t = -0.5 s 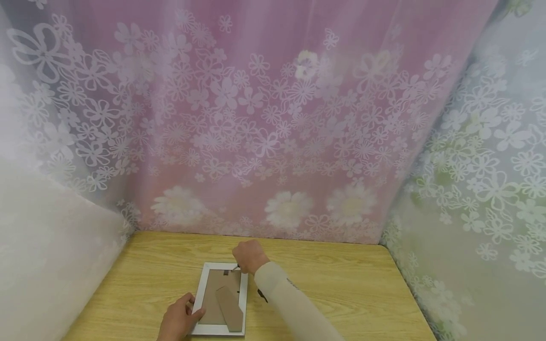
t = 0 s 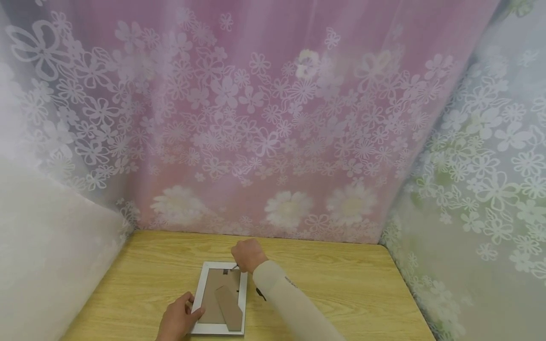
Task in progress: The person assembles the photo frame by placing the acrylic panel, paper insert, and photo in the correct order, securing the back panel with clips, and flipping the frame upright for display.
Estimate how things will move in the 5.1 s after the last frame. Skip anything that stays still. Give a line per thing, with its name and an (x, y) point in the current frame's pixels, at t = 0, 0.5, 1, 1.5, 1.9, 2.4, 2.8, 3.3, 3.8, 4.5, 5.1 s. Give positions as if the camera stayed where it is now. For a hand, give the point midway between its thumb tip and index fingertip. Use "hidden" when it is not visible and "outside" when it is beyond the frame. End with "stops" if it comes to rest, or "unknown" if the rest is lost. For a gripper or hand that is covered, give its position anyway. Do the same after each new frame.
yellow-handled screwdriver: (241, 262) (239, 263) (239, 263) (239, 264) (242, 262) (253, 259) (284, 259) (313, 270) (339, 280) (353, 284) (354, 284)
right hand: (250, 262) (249, 263) (250, 263) (249, 264) (251, 264) (260, 262) (287, 262) (315, 269) (342, 282) (357, 285) (359, 283)

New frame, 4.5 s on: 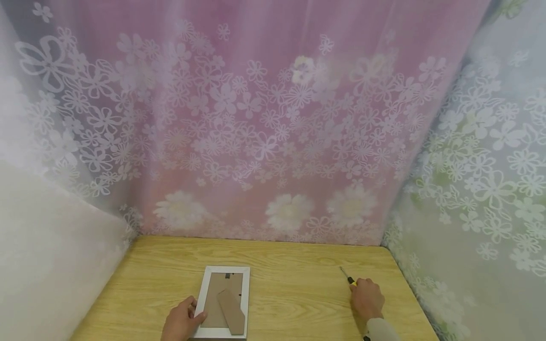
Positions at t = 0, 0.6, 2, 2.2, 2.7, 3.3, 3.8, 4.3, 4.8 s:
white rectangular photo frame: (224, 302) (224, 302) (229, 300) (232, 298) (239, 295) (252, 297) (261, 295) (267, 296) (273, 302)
left hand: (210, 311) (209, 312) (215, 304) (217, 298) (231, 290) (252, 296) (262, 303) (272, 307) (274, 304)
right hand: (359, 287) (361, 285) (322, 282) (321, 281) (308, 274) (285, 255) (271, 255) (274, 264) (289, 266)

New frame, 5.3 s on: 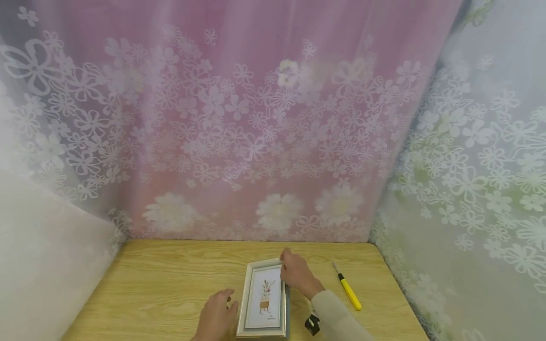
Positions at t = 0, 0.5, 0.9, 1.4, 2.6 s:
left hand: (244, 297) (251, 304) (249, 302) (250, 307) unknown
right hand: (288, 262) (289, 263) (289, 268) (288, 280) unknown

